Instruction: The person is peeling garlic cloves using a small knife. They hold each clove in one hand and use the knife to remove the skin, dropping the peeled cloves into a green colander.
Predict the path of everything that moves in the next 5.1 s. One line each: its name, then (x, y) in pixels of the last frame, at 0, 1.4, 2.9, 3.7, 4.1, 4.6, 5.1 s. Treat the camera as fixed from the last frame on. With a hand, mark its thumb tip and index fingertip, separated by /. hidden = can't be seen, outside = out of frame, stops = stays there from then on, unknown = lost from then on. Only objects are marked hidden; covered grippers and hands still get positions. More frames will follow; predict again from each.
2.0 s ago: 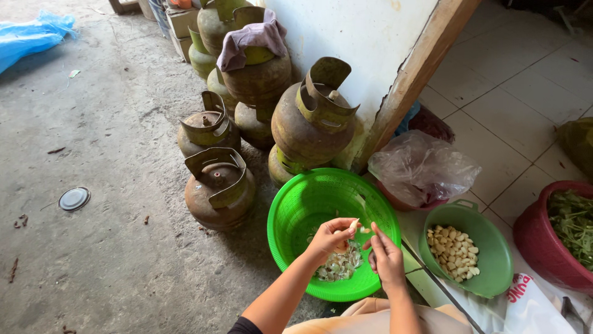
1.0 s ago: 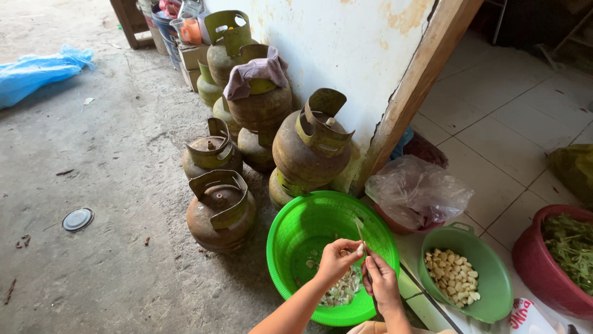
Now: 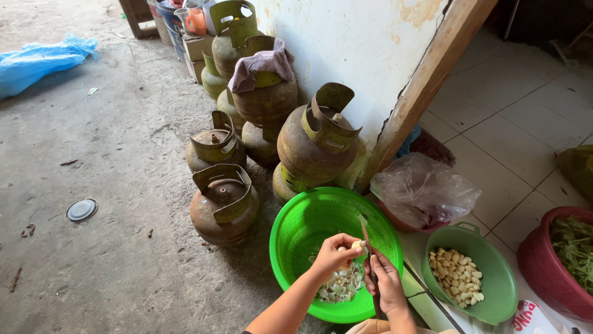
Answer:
small knife: (368, 244) (444, 289) (396, 263) (366, 246) (366, 249) (366, 243) (374, 241)
garlic clove: (358, 245) (464, 258) hidden hidden hidden hidden hidden
garlic clove: hidden hidden (378, 249) (364, 252) (362, 253) (366, 252) (366, 249)
handful of unpeeled garlic cloves: hidden (374, 269) (362, 272) hidden hidden hidden (351, 267)
left hand: (360, 248)/(359, 245) (367, 241)/(383, 250) (375, 252)/(379, 252) (363, 250)/(364, 253) (362, 251)/(362, 256) (362, 252)/(367, 256) (360, 245)/(366, 254)
right hand: (374, 258)/(365, 247) (441, 266)/(456, 267) (381, 254)/(381, 251) (371, 260)/(373, 244) (370, 259)/(370, 250) (371, 256)/(369, 258) (382, 254)/(377, 259)

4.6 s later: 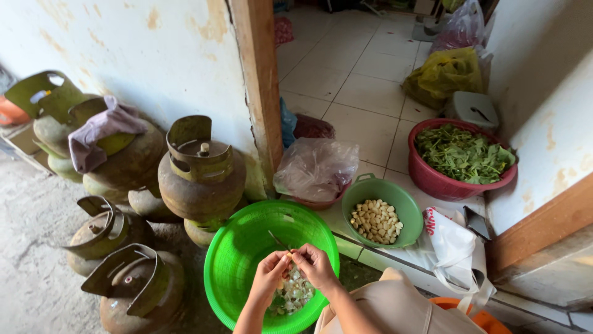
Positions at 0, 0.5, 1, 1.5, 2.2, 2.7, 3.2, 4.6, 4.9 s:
small knife: (285, 247) (288, 243) (301, 237) (314, 231) (297, 252) (289, 242) (286, 242) (291, 248) (295, 246)
handful of unpeeled garlic cloves: hidden (286, 275) (286, 275) (288, 285) (280, 264) (281, 270) (282, 277) hidden hidden
left hand: (287, 257)/(293, 256) (284, 250)/(292, 255) (282, 250)/(292, 254) (295, 268)/(296, 256) (295, 257)/(289, 250) (284, 251)/(288, 246) (283, 257)/(284, 250) (291, 257)/(292, 253) (290, 256)/(294, 252)
right hand: (295, 255)/(294, 258) (300, 250)/(299, 256) (295, 255)/(295, 259) (319, 240)/(317, 245) (300, 258)/(292, 249) (302, 256)/(292, 247) (299, 255)/(290, 248) (302, 259)/(294, 251) (305, 256)/(296, 249)

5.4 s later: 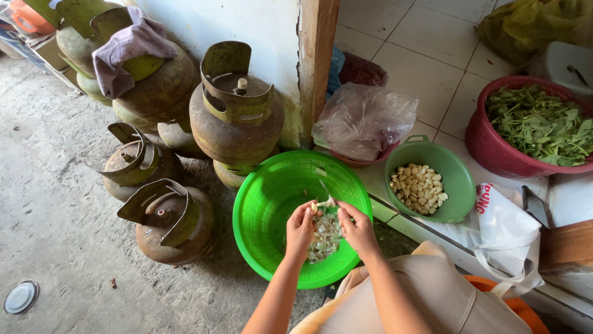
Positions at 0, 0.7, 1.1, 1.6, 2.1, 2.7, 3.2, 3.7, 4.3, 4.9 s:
small knife: (332, 199) (333, 218) (360, 228) (340, 220) (321, 212) (323, 210) (328, 211) (330, 207) (341, 210) (355, 213)
garlic clove: (313, 207) (315, 213) (343, 208) hidden hidden hidden hidden hidden hidden hidden
garlic clove: hidden hidden hidden hidden (317, 222) (315, 222) hidden hidden hidden (331, 211)
left hand: (311, 208)/(316, 201) (309, 214)/(315, 215) (321, 216)/(328, 215) (313, 218)/(318, 208) (309, 215)/(311, 206) (307, 208)/(316, 210) (314, 211)/(312, 213) (319, 212)/(313, 210) (320, 208)/(315, 208) (326, 214)/(327, 209)
right hand: (339, 212)/(333, 202) (327, 222)/(333, 219) (347, 207)/(349, 210) (342, 206)/(344, 206) (319, 230)/(323, 224) (318, 226)/(320, 228) (318, 226)/(317, 223) (322, 225)/(322, 221) (328, 222)/(326, 218) (336, 217)/(336, 211)

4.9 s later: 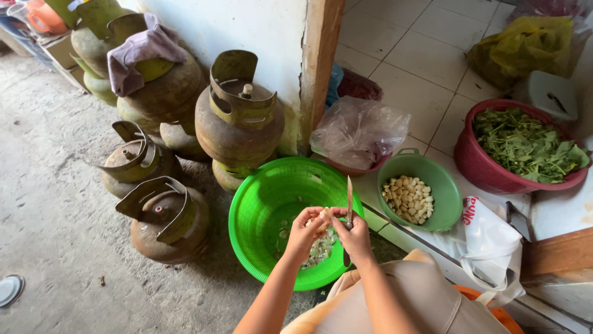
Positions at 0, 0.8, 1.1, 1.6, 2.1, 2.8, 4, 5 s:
small knife: (349, 215) (346, 216) (338, 214) (342, 217) (357, 212) (339, 198) (317, 200) (331, 200)
left hand: (322, 215)/(323, 211) (324, 218)/(326, 216) (325, 218)/(329, 217) (321, 222)/(325, 222) (311, 209)/(316, 205) (324, 213)/(323, 212) (316, 214)/(318, 215) (316, 220)/(318, 217)
right hand: (331, 218)/(331, 212) (329, 223)/(330, 220) (326, 224)/(329, 217) (328, 224)/(325, 221) (346, 212)/(338, 212) (342, 212)/(336, 200) (328, 215)/(322, 215) (338, 210)/(333, 211)

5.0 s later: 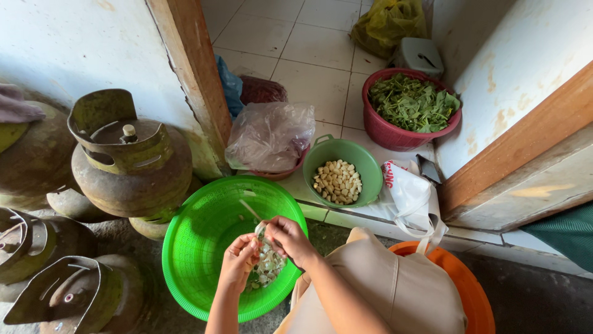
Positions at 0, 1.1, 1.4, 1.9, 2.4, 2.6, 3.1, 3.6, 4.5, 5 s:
small knife: (258, 218) (251, 222) (248, 220) (247, 220) (250, 220) (250, 220) (245, 221) (247, 224) (261, 225) (255, 229)
garlic clove: (257, 238) (254, 229) (252, 227) (252, 227) (254, 227) (253, 226) (250, 231) (252, 233) (250, 226) (254, 229)
left hand: (254, 242)/(256, 237) (254, 233)/(253, 227) (251, 232)/(251, 226) (250, 231)/(251, 225) (253, 232)/(252, 226) (250, 229)/(253, 224) (250, 234)/(249, 230) (252, 235)/(251, 234) (245, 231)/(249, 226) (255, 231)/(255, 235)
right hand: (269, 226)/(265, 229) (262, 233)/(256, 233) (261, 233)/(256, 227) (262, 233)/(253, 228) (263, 231)/(255, 226) (264, 231)/(255, 226) (261, 235)/(251, 230) (261, 236)/(251, 230) (269, 232)/(259, 226) (265, 237)/(255, 231)

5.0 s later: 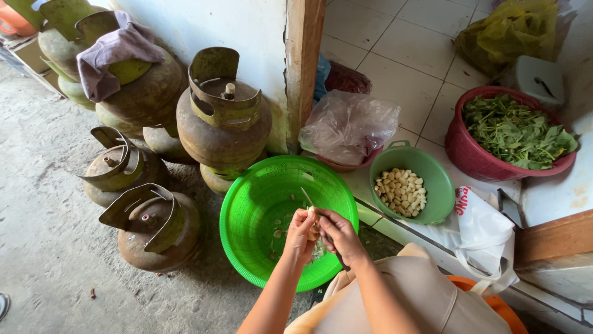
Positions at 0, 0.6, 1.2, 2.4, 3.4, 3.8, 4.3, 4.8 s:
small knife: (314, 210) (324, 204) (305, 207) (308, 214) (334, 208) (330, 208) (345, 209) (371, 222)
garlic clove: (311, 211) (309, 208) (311, 209) (306, 213) (313, 221) (313, 215) (328, 209) hidden
right hand: (322, 220)/(313, 212) (330, 214)/(320, 204) (318, 223)/(311, 208) (314, 226)/(310, 210) (329, 217)/(328, 214) (317, 220)/(317, 218) (331, 210)/(331, 216) (371, 196)/(379, 191)

